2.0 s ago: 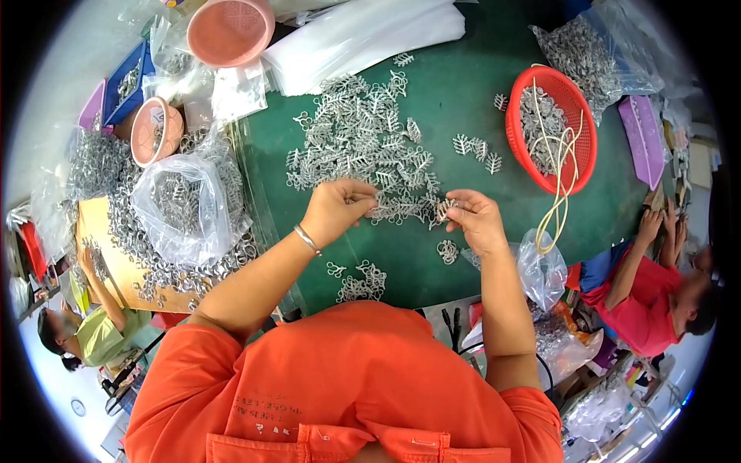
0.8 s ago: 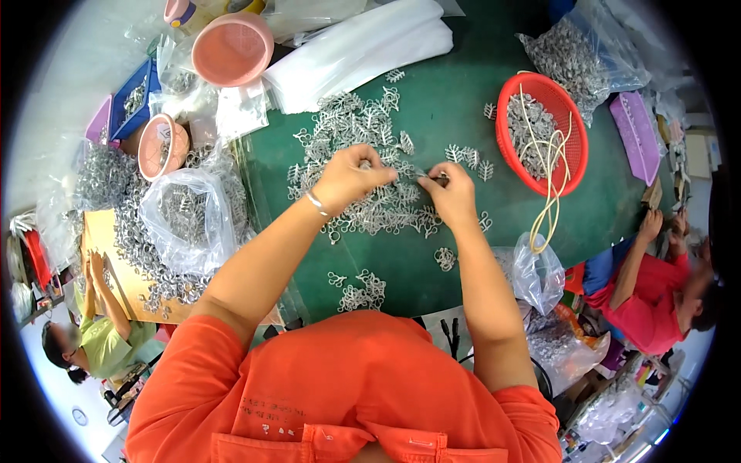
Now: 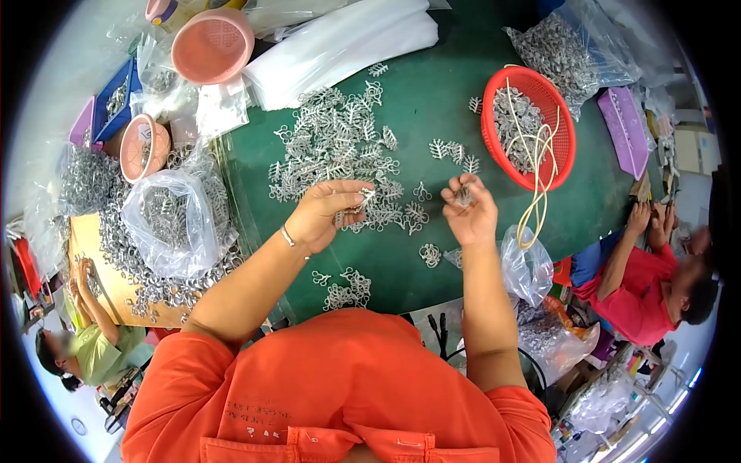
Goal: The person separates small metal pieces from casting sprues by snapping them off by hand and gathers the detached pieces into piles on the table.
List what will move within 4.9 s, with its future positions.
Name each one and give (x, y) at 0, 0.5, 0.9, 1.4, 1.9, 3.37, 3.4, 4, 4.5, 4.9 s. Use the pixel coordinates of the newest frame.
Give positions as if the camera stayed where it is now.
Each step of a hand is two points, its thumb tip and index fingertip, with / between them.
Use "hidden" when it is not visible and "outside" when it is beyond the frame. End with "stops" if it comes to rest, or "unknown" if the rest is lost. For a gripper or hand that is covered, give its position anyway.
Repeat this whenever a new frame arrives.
bunch of metal leaf pieces: (353, 208) (367, 221) (362, 221) (360, 214) (356, 218) hidden hidden hidden hidden hidden
small cluster of metal leaves: (455, 154) (455, 154) (442, 162) (466, 176) hidden hidden hidden hidden hidden hidden
bunch of metal leaf pieces: hidden hidden hidden hidden hidden hidden hidden hidden (337, 181) (351, 197)
left hand: (360, 196)/(368, 185) (361, 190)/(377, 196) (365, 193)/(377, 199) (368, 189)/(370, 196) (342, 193)/(359, 198) (176, 176)/(163, 168) (166, 175)/(155, 168) (362, 192)/(373, 183) (351, 185)/(348, 168) (362, 192)/(369, 183)
right hand: (469, 185)/(466, 175) (389, 198)/(392, 191) (440, 173)/(452, 153) (471, 179)/(475, 163) (441, 120)/(455, 103) (400, 170)/(406, 161) (401, 166)/(407, 158) (436, 193)/(437, 180) (445, 195)/(446, 184) (440, 205)/(444, 192)

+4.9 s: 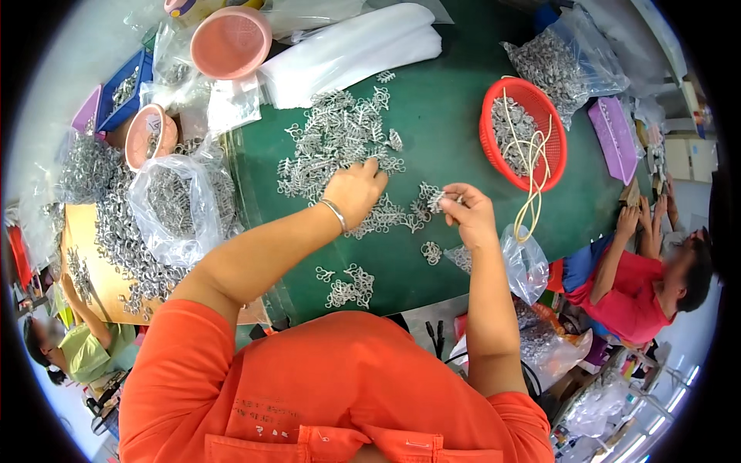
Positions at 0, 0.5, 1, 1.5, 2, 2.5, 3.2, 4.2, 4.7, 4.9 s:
bunch of metal leaf pieces: (358, 192) (375, 212) (378, 207) (374, 201) (370, 195) (386, 211) (395, 198) (397, 179) (276, 240) (168, 209)
bunch of metal leaf pieces: (441, 200) (446, 213) (448, 205) (445, 213) (459, 220) (416, 216) (443, 196) (453, 211) hidden hidden
left hand: (366, 190)/(374, 182) (379, 182)/(380, 190) (378, 196)/(370, 194) (402, 185)/(398, 173) (374, 181)/(385, 175) (386, 215)/(387, 202) (395, 199)/(397, 187) (406, 186)/(406, 178) (263, 212)/(284, 208) (147, 203)/(151, 189)
right hand: (441, 203)/(445, 191) (459, 216)/(460, 202) (430, 207)/(438, 189) (435, 215)/(438, 201) (463, 214)/(463, 206) (405, 223)/(405, 209) (430, 191)/(431, 185) (456, 186)/(446, 185) (276, 273)/(274, 221) (275, 236)/(273, 216)

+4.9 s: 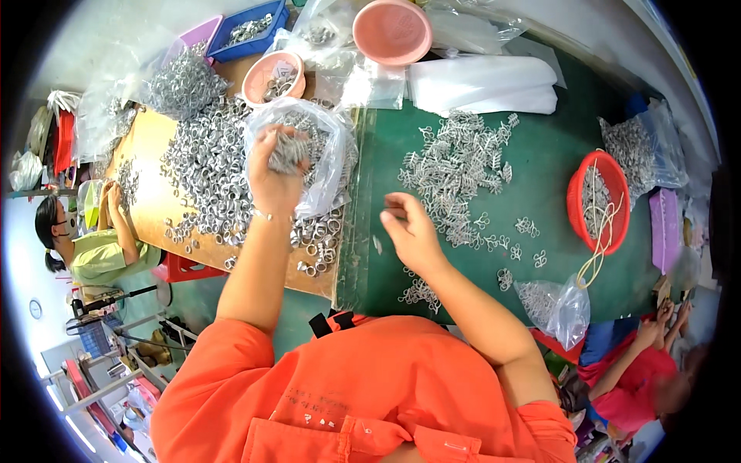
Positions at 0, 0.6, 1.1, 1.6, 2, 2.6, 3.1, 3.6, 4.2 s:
open clear plastic bag of metal leaves: (303, 156) (303, 156) (282, 147) (292, 160) stops
bunch of metal leaf pieces: hidden hidden hidden hidden (444, 204) (438, 226) (412, 212) (440, 225) (434, 221)
bunch of metal leaf pieces: hidden hidden hidden (475, 239) (477, 245) (470, 239) (478, 235) (497, 258) (492, 252)
left hand: (269, 135)/(276, 125) (263, 155)/(243, 138) (235, 155)/(232, 128) (423, 219)/(438, 211) (449, 208)/(451, 203) (443, 233)/(442, 226) (427, 224)/(418, 204) (447, 229)/(451, 223) (445, 225)/(448, 210)
right hand: (384, 216)/(387, 199) (381, 196)/(382, 191) (316, 135)/(326, 130) (454, 243)/(469, 229) (469, 257)/(478, 239) (464, 241)/(474, 231) (460, 233)/(466, 233) (481, 259)/(488, 255) (493, 250)/(494, 249)

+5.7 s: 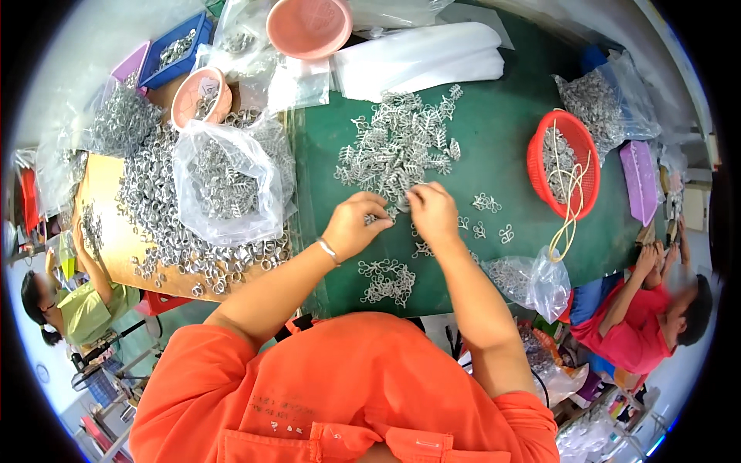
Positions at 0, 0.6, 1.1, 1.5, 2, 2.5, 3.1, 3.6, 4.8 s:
bunch of metal leaf pieces: (372, 218) (363, 180) (374, 183) (358, 208) (378, 197) (224, 220) (226, 202) (347, 251) (396, 290)
bunch of metal leaf pieces: hidden (414, 214) (428, 196) (487, 213) (473, 211) (255, 193) (263, 166) (408, 236) (471, 325)
left hand: (386, 223)/(383, 217) (384, 184)/(379, 179) (389, 186)/(386, 188) (353, 190)/(368, 186) (395, 206)/(396, 193) (204, 209)/(208, 196) (234, 194)/(231, 193) (366, 268)/(361, 258) (409, 304)/(411, 295)
right hand: (410, 195)/(413, 189) (409, 217)/(417, 206) (428, 199)/(428, 191) (492, 195)/(488, 194) (480, 204)/(479, 195) (237, 173)/(233, 167) (249, 185)/(244, 170) (389, 247)/(392, 246) (448, 301)/(455, 296)

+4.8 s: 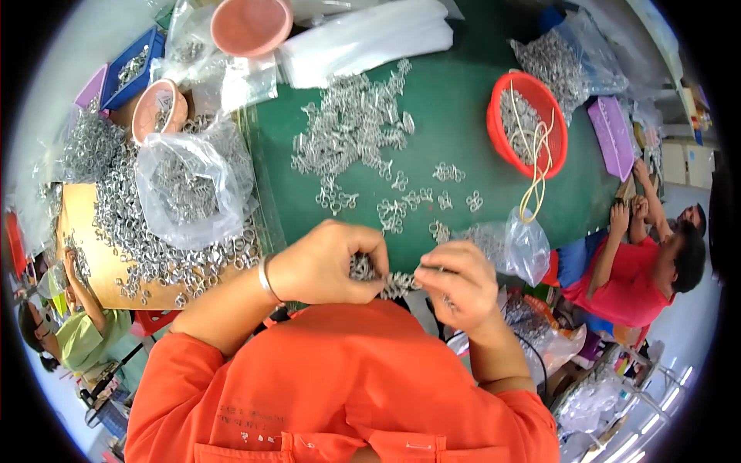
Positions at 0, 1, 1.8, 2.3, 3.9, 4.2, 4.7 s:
bunch of metal leaf pieces: (364, 267) (377, 274) (382, 266) (381, 263) (364, 252) (374, 258) (368, 285)
bunch of metal leaf pieces: (447, 295) (418, 267) (437, 273) hidden (443, 263) (442, 284) (433, 295)
left hand: (380, 281)/(380, 272) (390, 266)/(388, 266) (391, 280)/(396, 276) (398, 272)/(394, 272) (388, 240)/(386, 233) (388, 252)/(388, 240) (378, 289)/(377, 276)
right hand: (421, 273)/(425, 267) (409, 249)/(405, 250) (411, 280)/(409, 273) (424, 278)/(419, 273) (416, 249)/(417, 243) (423, 263)/(422, 258) (419, 288)/(417, 284)

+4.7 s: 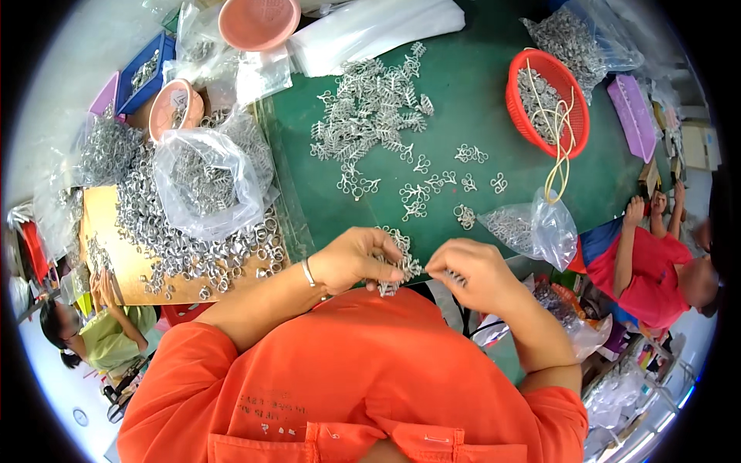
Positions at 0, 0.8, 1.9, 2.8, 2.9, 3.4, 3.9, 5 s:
bunch of metal leaf pieces: (389, 270) (376, 240) hidden hidden hidden hidden hidden hidden
bunch of metal leaf pieces: (456, 278) (423, 229) hidden hidden hidden hidden hidden hidden
left hand: (400, 273)/(398, 260) (374, 219)/(388, 214) (172, 176)/(165, 155) (364, 270)/(374, 222) (368, 268)/(380, 227) (405, 223)/(407, 203) (381, 230)/(384, 219) (404, 170)/(409, 156)
right hand: (441, 271)/(439, 266) (401, 224)/(397, 212) (197, 178)/(198, 161) (411, 272)/(415, 237) (399, 270)/(403, 233) (426, 221)/(435, 218) (429, 199)/(432, 188) (408, 225)/(413, 216)

